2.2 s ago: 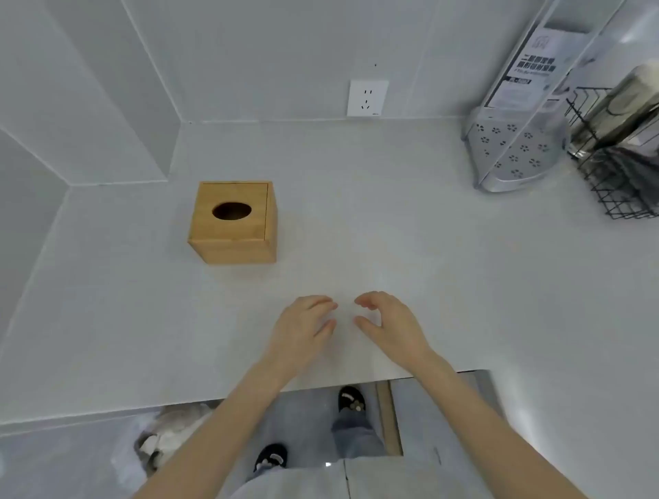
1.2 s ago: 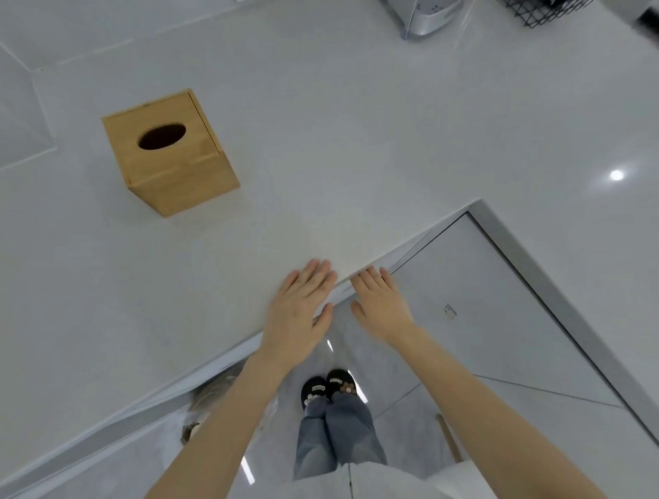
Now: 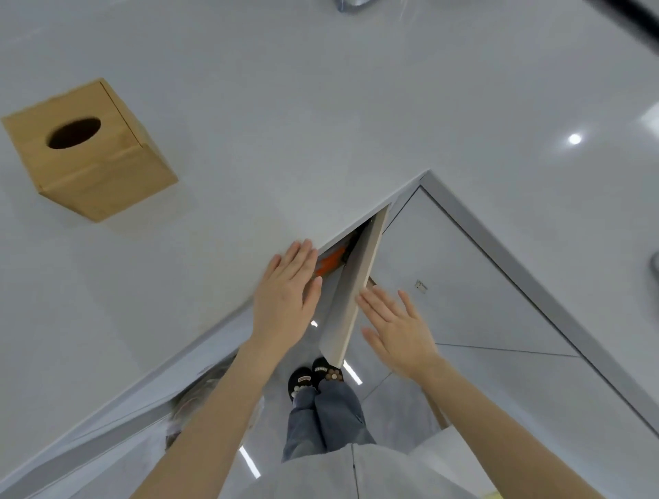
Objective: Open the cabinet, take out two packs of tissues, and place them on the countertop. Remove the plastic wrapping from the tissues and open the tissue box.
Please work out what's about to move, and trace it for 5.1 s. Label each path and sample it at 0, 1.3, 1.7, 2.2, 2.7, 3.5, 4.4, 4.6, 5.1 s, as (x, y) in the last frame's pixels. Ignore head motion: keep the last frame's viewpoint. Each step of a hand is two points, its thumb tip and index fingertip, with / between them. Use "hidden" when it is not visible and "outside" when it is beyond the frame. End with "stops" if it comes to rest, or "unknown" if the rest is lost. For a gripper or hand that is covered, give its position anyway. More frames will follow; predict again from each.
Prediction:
grey cabinet door: (352, 286) (421, 276) (424, 273) (424, 273) (424, 273) (424, 273) hidden hidden hidden
stack of white tissues: hidden hidden hidden hidden hidden (346, 291) (244, 206) (245, 205) (222, 146)
stack of white tissues: hidden hidden hidden hidden hidden (426, 291) (315, 160) (313, 159) (289, 102)
clear plastic bag: hidden hidden hidden hidden (331, 261) (397, 289) (281, 174) (280, 172) (258, 115)
left hand: (317, 274)/(312, 246) (349, 261)/(334, 227) (343, 263)/(331, 228) (345, 253)/(333, 228) (347, 256)/(334, 229) (364, 297)/(353, 217) (246, 177)/(228, 174) (244, 179)/(223, 171) (212, 110)/(202, 100)
right hand: (363, 320)/(361, 301) (450, 285)/(442, 273) (363, 248)/(358, 243) (328, 227)/(339, 217) (326, 250)/(338, 235) (449, 282)/(426, 274) (320, 130)/(314, 135) (316, 130)/(315, 124) (290, 67)/(288, 68)

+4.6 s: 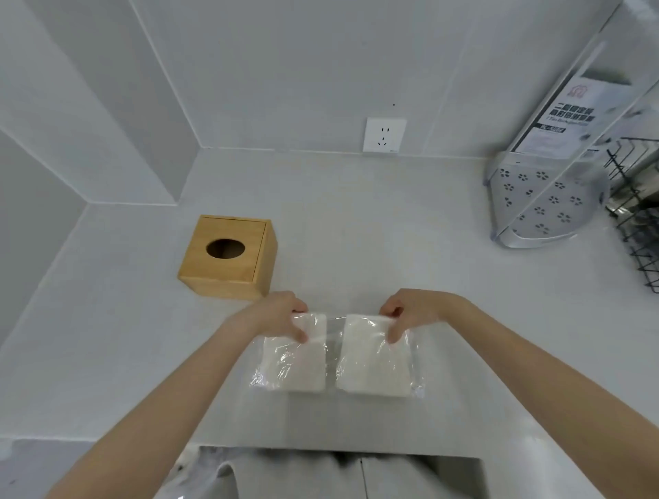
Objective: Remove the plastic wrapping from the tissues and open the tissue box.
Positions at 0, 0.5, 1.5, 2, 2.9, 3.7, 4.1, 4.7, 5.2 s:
stack of white tissues: (295, 353) (314, 296) (315, 269) (314, 269) (311, 268) (311, 268) (316, 255) (313, 219) (314, 230)
stack of white tissues: (375, 356) (388, 297) (377, 271) (377, 273) (381, 273) (381, 273) (380, 258) (377, 215) (374, 221)
clear plastic bag: (336, 355) (351, 300) (346, 273) (344, 273) (346, 309) (347, 307) (346, 305) (350, 284) (352, 298)
left hand: (306, 340)/(295, 324) (321, 276)/(322, 260) (315, 274)/(323, 248) (317, 266)/(316, 253) (304, 359)/(304, 356) (299, 315)/(310, 294) (314, 253)/(323, 253) (320, 186)/(321, 188) (313, 205)/(311, 208)
right hand: (389, 342)/(394, 333) (403, 281)/(402, 278) (390, 275)/(388, 246) (391, 266)/(385, 255) (391, 374)/(389, 359) (397, 322)/(385, 300) (393, 265)/(383, 261) (384, 180)/(377, 187) (378, 203)/(374, 194)

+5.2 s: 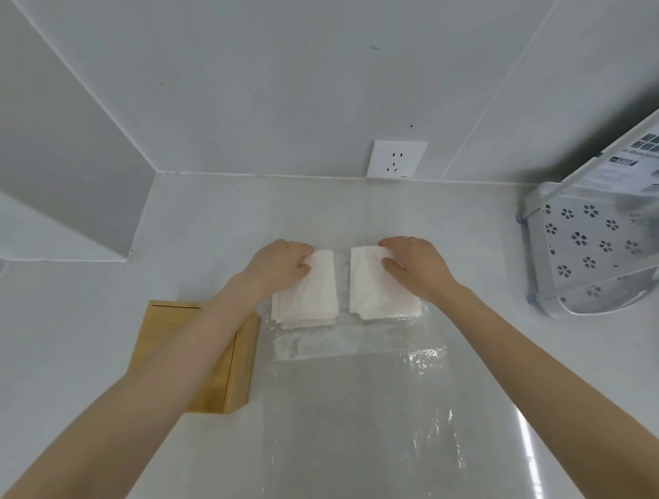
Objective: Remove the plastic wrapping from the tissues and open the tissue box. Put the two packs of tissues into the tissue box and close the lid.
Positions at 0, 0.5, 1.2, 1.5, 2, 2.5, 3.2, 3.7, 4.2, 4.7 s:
wooden tissue box lid with oval hole: (191, 355) (191, 355) (187, 354) (194, 352) (178, 343) (182, 296) stops
stack of white tissues: (383, 283) (381, 315) stops
clear plastic bag: (355, 376) (351, 386) (351, 386) (351, 386) (351, 386) (351, 386) (350, 395) (351, 380) (350, 387) (359, 401)
left hand: (305, 262)/(302, 262) (293, 267)/(299, 245) (169, 411)/(152, 327) (174, 409)/(154, 330) (146, 387)/(152, 324) (137, 267)/(149, 298) (291, 442)/(300, 426) (308, 472)/(312, 459) (305, 435)/(310, 430) (314, 474)/(319, 458)
right hand: (388, 257)/(382, 241) (370, 252)/(365, 231) (202, 411)/(213, 339) (218, 422)/(253, 383) (189, 381)/(212, 352) (198, 261)/(209, 295) (336, 431)/(332, 421) (349, 470)/(343, 453) (356, 453)/(347, 428) (330, 432)/(332, 385)

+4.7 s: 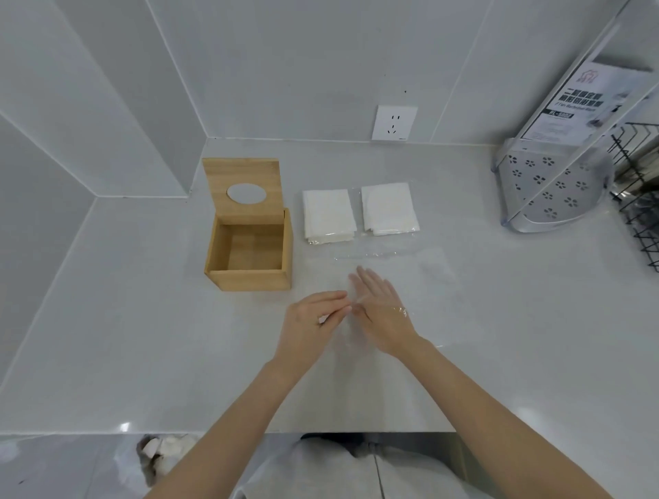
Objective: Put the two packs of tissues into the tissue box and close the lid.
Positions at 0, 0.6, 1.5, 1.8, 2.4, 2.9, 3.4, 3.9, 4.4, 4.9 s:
stack of white tissues: (329, 216) (329, 216) (330, 238) (331, 241) (367, 314) (358, 279) (377, 317) (380, 309) (326, 271) (248, 239)
clear plastic bag: (373, 276) (382, 295) (381, 292) (382, 293) (381, 295) (376, 266) (373, 262) (370, 254) stops
left hand: (344, 308)/(347, 298) (311, 292)/(314, 290) (321, 301)/(321, 296) (320, 300)/(320, 296) (327, 325)/(330, 329) (321, 304)/(321, 302) (315, 293)/(317, 294) (323, 268)/(327, 276) (304, 262)/(310, 252) (226, 232)/(234, 231)
right hand: (352, 299)/(352, 273) (362, 324)/(357, 313) (346, 248)/(352, 263) (345, 253)/(355, 261) (385, 331)/(386, 335) (372, 297)/(375, 298) (401, 320)/(389, 317) (413, 297)/(391, 294) (353, 255)/(345, 255) (276, 231)/(272, 234)

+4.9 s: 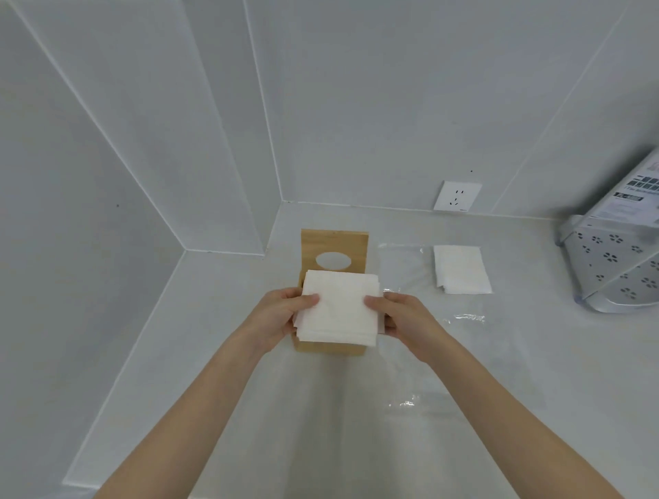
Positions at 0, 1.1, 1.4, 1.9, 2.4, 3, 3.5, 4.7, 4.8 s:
left hand: (319, 298)/(322, 296) (313, 292)/(306, 303) (303, 299)/(300, 303) (312, 318)/(312, 295) (299, 313)/(301, 296) (308, 307)/(309, 308) (330, 320)/(314, 331) (462, 406)/(446, 381) (464, 409)/(447, 385)
right hand: (365, 301)/(360, 303) (362, 302)/(358, 309) (360, 305)/(360, 308) (358, 316)/(352, 291) (363, 321)/(362, 304) (343, 310)/(341, 313) (342, 334)/(347, 337) (472, 397)/(466, 362) (476, 393)/(469, 364)

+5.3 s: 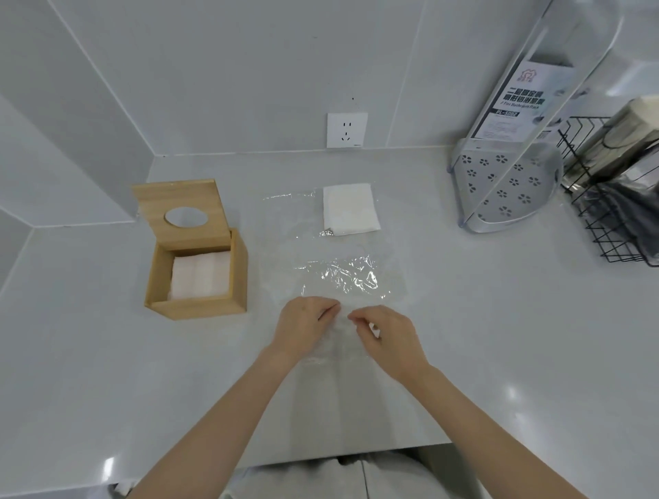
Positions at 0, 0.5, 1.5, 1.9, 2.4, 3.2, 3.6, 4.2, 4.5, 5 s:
stack of white tissues: (350, 209) (350, 209) (350, 209) (350, 209) (348, 208) (327, 234) (327, 244) (333, 286) (331, 268) (330, 330)
clear plastic bag: (335, 273) (329, 276) (327, 285) (327, 285) (327, 285) (327, 285) (327, 285) (327, 275) (320, 258) (327, 258)
left hand: (337, 304)/(327, 318) (344, 305)/(347, 299) (304, 238)/(288, 221) (304, 235)/(293, 218) (304, 246)/(298, 230) (301, 244)/(296, 228) (300, 244)/(296, 228) (309, 247)/(301, 229) (290, 293)/(281, 273) (289, 297)/(284, 279)
right hand: (361, 318)/(348, 315) (335, 278)/(338, 258) (332, 262)/(341, 241) (332, 251)/(342, 232) (330, 234)/(345, 218) (335, 238)/(354, 234) (326, 246)/(352, 241) (341, 287)/(347, 282) (339, 271)/(349, 267) (339, 326)/(334, 323)

